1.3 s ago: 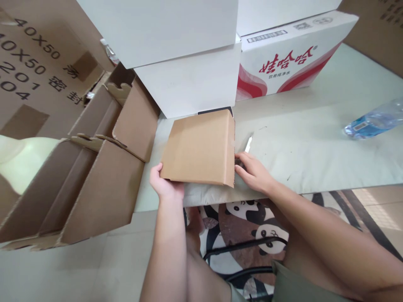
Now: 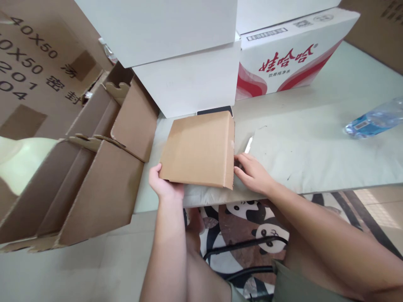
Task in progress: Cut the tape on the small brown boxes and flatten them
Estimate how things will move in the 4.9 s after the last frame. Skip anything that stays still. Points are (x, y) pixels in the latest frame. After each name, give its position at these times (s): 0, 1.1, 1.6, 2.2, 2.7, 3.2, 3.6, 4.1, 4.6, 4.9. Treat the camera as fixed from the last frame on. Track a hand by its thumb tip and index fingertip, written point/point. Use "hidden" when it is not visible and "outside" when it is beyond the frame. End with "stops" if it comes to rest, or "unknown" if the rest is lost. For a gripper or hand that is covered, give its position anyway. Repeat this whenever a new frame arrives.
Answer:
right hand: (233, 167)/(230, 164) (233, 167)/(233, 168) (233, 169)/(234, 169) stops

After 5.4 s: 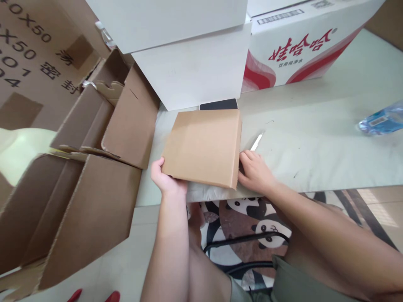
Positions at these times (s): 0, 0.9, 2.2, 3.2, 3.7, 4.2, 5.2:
small brown cardboard box: (204, 148) (215, 125) (207, 122) (236, 133) (239, 132) (200, 127) (201, 111)
white utility knife: (254, 146) (254, 146) (254, 146) (254, 146) (254, 146) (254, 146) (284, 187)
left hand: (163, 158)/(171, 155) (177, 153)/(180, 152) (215, 159)/(219, 158) (201, 159)/(194, 143) (208, 160)/(194, 143) (172, 151)/(169, 152) (225, 159)/(185, 138)
right hand: (235, 168)/(239, 168) (238, 167)/(227, 151) (253, 147)/(249, 133) (275, 141)/(276, 132) (280, 139)/(279, 129) (266, 141)/(261, 135) (263, 182)/(257, 177)

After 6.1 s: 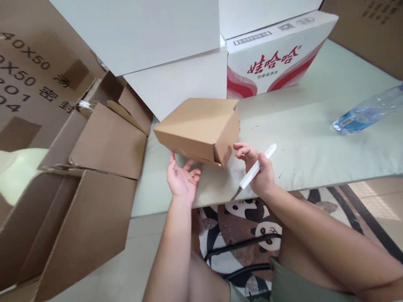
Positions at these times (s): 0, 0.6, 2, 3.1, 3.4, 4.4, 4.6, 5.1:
small brown cardboard box: (198, 131) (200, 131) (194, 145) (191, 138) (191, 138) (193, 138) stops
white utility knife: (255, 169) (252, 165) (252, 165) (242, 167) (244, 170) (242, 171) (244, 170) (245, 167)
left hand: (174, 159)/(172, 151) (174, 158)/(170, 151) (149, 160)/(166, 152) (148, 159)/(167, 151) (149, 159)/(168, 150) (151, 159)/(170, 151) (152, 158)/(171, 150) (156, 158)/(171, 151)
right hand: (258, 152)/(236, 160) (250, 152)/(240, 133) (245, 154)/(229, 141) (229, 163)/(226, 166) (229, 170)/(224, 170) (227, 173)/(232, 174) (228, 171)/(233, 173) (230, 168)/(234, 170)

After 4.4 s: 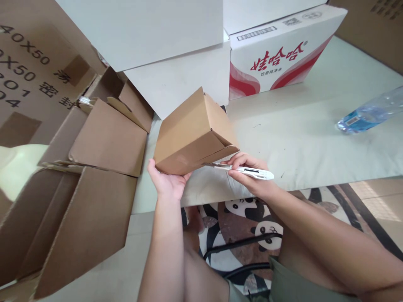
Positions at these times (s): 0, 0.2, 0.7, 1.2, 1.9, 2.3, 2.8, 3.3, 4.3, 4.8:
small brown cardboard box: (195, 136) (196, 136) (196, 135) (195, 137) (193, 139) (193, 138) (186, 137) (185, 134) (174, 125) (197, 136)
white utility knife: (244, 170) (246, 169) (247, 166) (245, 165) (246, 164) (247, 164) (259, 157) (252, 165) (231, 156) (235, 168)
left hand: (151, 156)/(171, 148) (153, 156)/(172, 148) (157, 155)/(172, 149) (156, 156)/(168, 152) (152, 157)/(164, 154) (152, 157)/(164, 153) (142, 159)/(158, 152) (143, 160)/(161, 152) (160, 160)/(174, 150) (158, 157)/(171, 152)
right hand: (229, 172)/(233, 173) (230, 170)/(235, 171) (231, 166)/(236, 168) (230, 168)/(234, 169) (232, 168)/(234, 169) (234, 167)/(236, 168) (248, 156)/(251, 157) (254, 159)/(234, 164) (223, 171)/(223, 146) (233, 161)/(234, 140)

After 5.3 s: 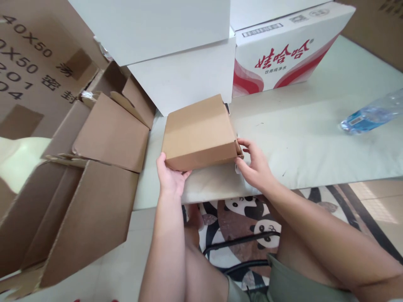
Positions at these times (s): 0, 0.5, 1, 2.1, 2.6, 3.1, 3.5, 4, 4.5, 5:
right hand: (237, 158)/(235, 142) (237, 159)/(236, 145) (236, 161)/(236, 146) (237, 162)/(236, 148) (237, 162)/(236, 149) (238, 163)/(236, 148) (237, 163)/(236, 149) (237, 163)/(236, 149) (235, 159)/(234, 147) (246, 154)/(234, 147)

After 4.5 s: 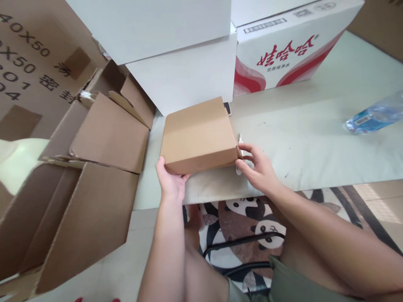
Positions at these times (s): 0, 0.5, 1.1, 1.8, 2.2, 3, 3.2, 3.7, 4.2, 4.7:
small brown cardboard box: (200, 138) (198, 135) (195, 131) (180, 127) (187, 125) (190, 127) (191, 128) (196, 129) stops
white utility knife: (239, 164) (239, 164) (239, 164) (240, 158) (244, 150) (242, 155) (242, 157) (240, 161) stops
left hand: (161, 155)/(172, 151) (157, 155)/(171, 152) (153, 158)/(165, 148) (144, 162)/(159, 150) (149, 160)/(165, 147) (151, 158)/(165, 147) (153, 157)/(167, 148) (157, 156)/(172, 148) stops
right hand: (237, 160)/(235, 147) (247, 156)/(236, 148) (244, 151)/(239, 149) (241, 165)/(235, 155) (243, 165)/(238, 153) (238, 165)/(236, 156) (238, 166)/(236, 157) (236, 169)/(236, 164) stops

